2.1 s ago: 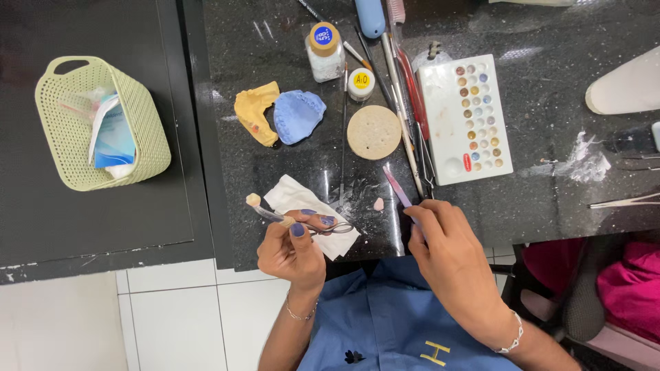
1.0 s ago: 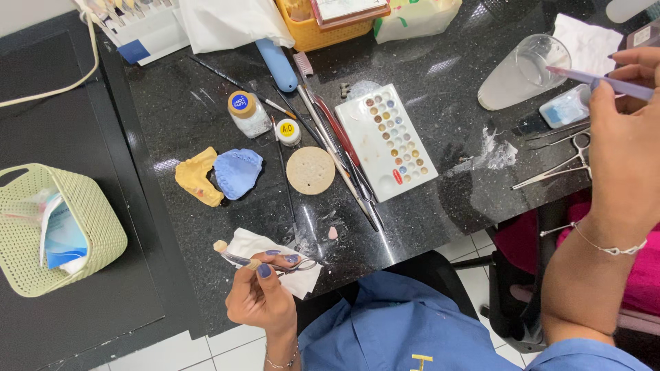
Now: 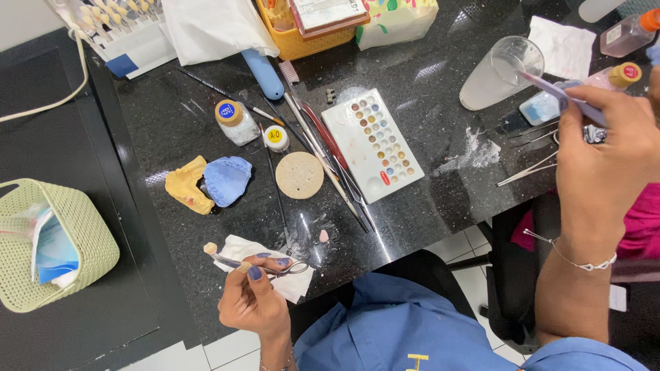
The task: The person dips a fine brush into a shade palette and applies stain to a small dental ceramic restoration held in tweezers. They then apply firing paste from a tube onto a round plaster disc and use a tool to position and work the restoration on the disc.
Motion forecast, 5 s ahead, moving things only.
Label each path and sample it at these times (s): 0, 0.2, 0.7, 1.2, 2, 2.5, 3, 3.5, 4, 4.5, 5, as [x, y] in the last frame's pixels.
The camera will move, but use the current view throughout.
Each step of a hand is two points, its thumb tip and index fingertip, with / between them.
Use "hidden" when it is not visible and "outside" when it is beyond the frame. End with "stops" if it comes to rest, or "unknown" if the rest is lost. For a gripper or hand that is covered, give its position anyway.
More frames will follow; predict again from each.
metal locking forceps holding a ceramic crown: [251, 269] [245, 268] [251, 271] [258, 272] [233, 235] [235, 231] [228, 229] [225, 231] [222, 228] [222, 227] [236, 236]
purple plastic spatula: [568, 99] [545, 103] [628, 67] outside [339, 207] [331, 226] [330, 219] [325, 220] [319, 215] [320, 215] [328, 207]
small lump of pink ceramic paste: [324, 236] [324, 236] [324, 236] [324, 236] [324, 236] [324, 236] [310, 214] [303, 215] [297, 212] [302, 225] [302, 225]
left hand: [255, 264]/[260, 257] [250, 265]/[256, 258] [255, 269]/[261, 259] [263, 269]/[268, 259] [235, 236]/[244, 230] [236, 231]/[242, 224] [230, 229]/[237, 222] [227, 230]/[234, 224] [223, 226]/[230, 219] [225, 226]/[232, 219] [237, 233]/[246, 227]
right hand: [576, 121]/[577, 106] [560, 123]/[562, 107] outside outside [368, 221]/[354, 204] [362, 238]/[344, 222] [358, 233]/[340, 217] [354, 235]/[334, 217] [347, 233]/[330, 215] [348, 231]/[332, 215] [340, 235]/[326, 218]

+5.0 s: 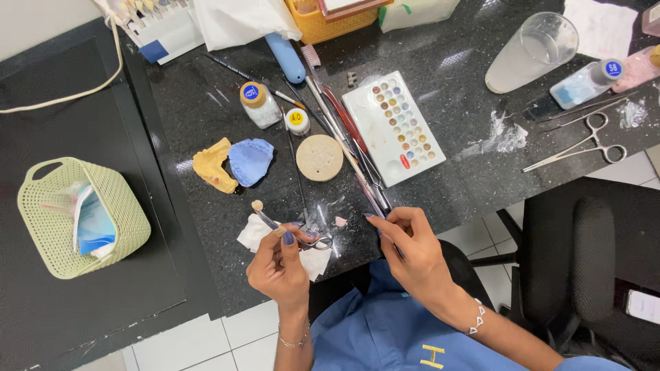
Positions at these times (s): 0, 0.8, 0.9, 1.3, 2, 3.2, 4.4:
metal locking forceps holding a ceramic crown: [285, 234] [292, 235] [291, 236] [290, 237] [290, 239] [305, 228] [301, 222]
purple plastic spatula: [375, 207] [392, 225] [392, 225] [392, 225] [392, 225] [392, 225] [378, 225]
left hand: [287, 230]/[294, 225] [295, 235]/[301, 229] [295, 234]/[300, 228] [293, 237]/[299, 231] [295, 238]/[300, 232] [308, 227]/[313, 220] [305, 221]/[311, 215]
right hand: [384, 236]/[372, 218] [655, 129]/outside outside [620, 152]/outside outside [586, 93]/[602, 56] [398, 252]/[381, 226]

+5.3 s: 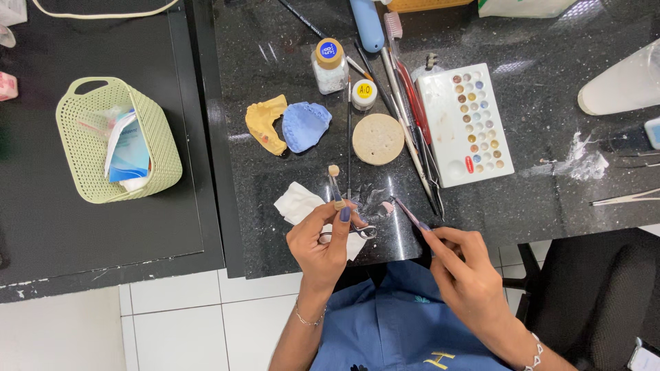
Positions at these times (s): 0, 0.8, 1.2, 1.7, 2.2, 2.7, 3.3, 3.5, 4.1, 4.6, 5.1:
metal locking forceps holding a ceramic crown: [341, 208] [337, 204] [335, 200] [332, 201] [331, 200] [330, 199] [333, 202] [335, 202] [356, 211] [342, 214] [333, 215]
purple plastic spatula: [420, 225] [407, 224] [404, 226] [396, 227] [397, 225] [401, 221] [401, 214] [397, 216] [413, 197] [417, 209] [417, 209]
small lump of pink ceramic paste: [388, 207] [381, 202] [378, 201] [377, 200] [379, 198] [379, 197] [379, 198] [378, 198] [385, 205] stops
left hand: [346, 209]/[352, 204] [342, 204]/[349, 198] [339, 200]/[346, 196] [337, 201]/[344, 197] [335, 201]/[342, 196] [335, 201]/[342, 197] [338, 203]/[344, 199] [340, 205]/[346, 200] [356, 211]/[358, 206] [346, 215]/[351, 209] [339, 214]/[343, 209]
right hand: [434, 258]/[424, 231] [421, 262]/[403, 224] [420, 265]/[400, 228] [422, 268]/[393, 230] [426, 271]/[394, 231] [428, 261]/[399, 223] [424, 249]/[402, 223] [421, 248]/[402, 223] [429, 231]/[412, 212] [522, 192]/[531, 181] [556, 236]/[553, 226]

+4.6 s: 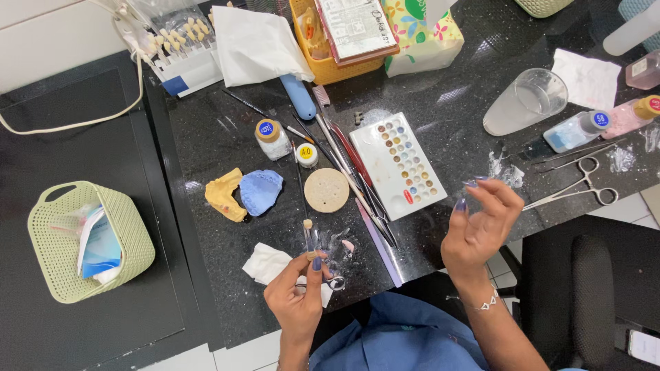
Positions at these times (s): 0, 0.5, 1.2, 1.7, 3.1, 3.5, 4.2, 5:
metal locking forceps holding a ceramic crown: [312, 259] [305, 262] [304, 254] [306, 263] [306, 262] [308, 263] [303, 276] [300, 283]
white-handled brush: [362, 199] [362, 199] [362, 199] [358, 193] [390, 197] [385, 212] [384, 218] [384, 218]
left hand: [316, 259]/[320, 252] [309, 259]/[314, 254] [308, 253]/[313, 247] [310, 260]/[315, 256] [310, 261]/[316, 262] [311, 261]/[318, 262] [306, 272]/[313, 270] [302, 280]/[311, 277]
right hand: [461, 206]/[465, 196] [497, 239]/[495, 231] [443, 209]/[460, 201] [362, 204]/[369, 193] [393, 223]/[386, 207] [388, 225]/[373, 209] [390, 191]/[375, 178] [367, 154]/[367, 145]

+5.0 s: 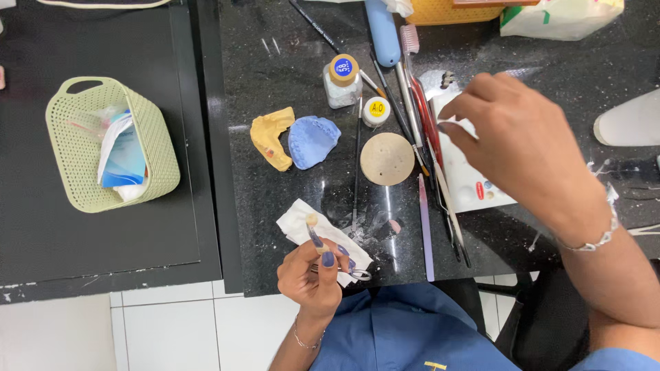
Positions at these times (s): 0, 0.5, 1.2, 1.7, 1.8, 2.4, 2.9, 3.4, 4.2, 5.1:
metal locking forceps holding a ceramic crown: [325, 253] [324, 250] [316, 256] [317, 250] [317, 249] [318, 244] [320, 240] [314, 243] [360, 241] [348, 228]
fine black brush with orange bristles: hidden hidden hidden hidden hidden [402, 87] [406, 97] [429, 151] [485, 288] [454, 264]
left hand: [329, 251]/[337, 247] [329, 247]/[335, 246] [320, 253]/[328, 253] [321, 250]/[329, 248] [320, 248]/[328, 247] [322, 243]/[329, 241] [325, 239]/[331, 238] [318, 243]/[326, 242] [365, 242]/[367, 237] [354, 236]/[363, 225]
right hand: [443, 127]/[446, 116] [413, 99]/[405, 72] [376, 82]/[378, 72] [427, 178]/[434, 175] [425, 166]/[432, 165] [411, 113]/[418, 109] [403, 111]/[420, 108] outside [487, 302]/[469, 265] [432, 239]/[426, 227]

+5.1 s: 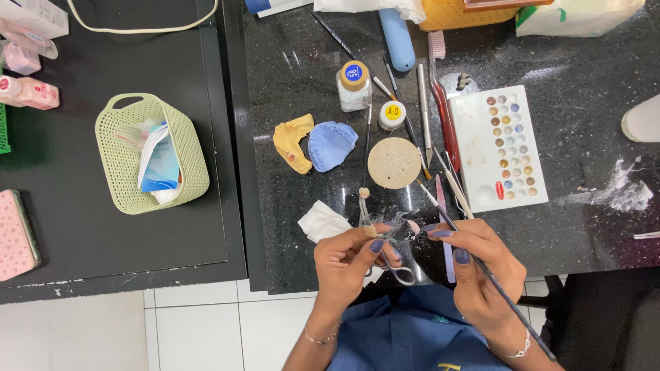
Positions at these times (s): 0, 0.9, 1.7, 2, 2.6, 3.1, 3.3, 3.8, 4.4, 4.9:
metal locking forceps holding a ceramic crown: [372, 234] [352, 234] [347, 232] [346, 233] [342, 231] [339, 234] [338, 235] [335, 238] [335, 233] [339, 232]
fine black brush with orange bristles: [485, 270] [510, 253] [586, 188] [575, 185] [612, 213] stops
left hand: [378, 241]/[387, 231] [348, 235]/[367, 230] [342, 236]/[362, 231] [340, 235]/[359, 230] [339, 235]/[355, 231] [338, 239]/[353, 235] [337, 240]/[352, 238] [336, 243]/[348, 242] [334, 234]/[350, 236] [340, 236]/[353, 234]
right hand: [460, 245]/[453, 232] [483, 231]/[479, 211] [569, 199]/[573, 154] [566, 206]/[564, 158] [572, 202]/[585, 158] [484, 254]/[468, 235] [605, 217]/[599, 200] outside [576, 223]/[571, 215] [553, 216]/[550, 202]

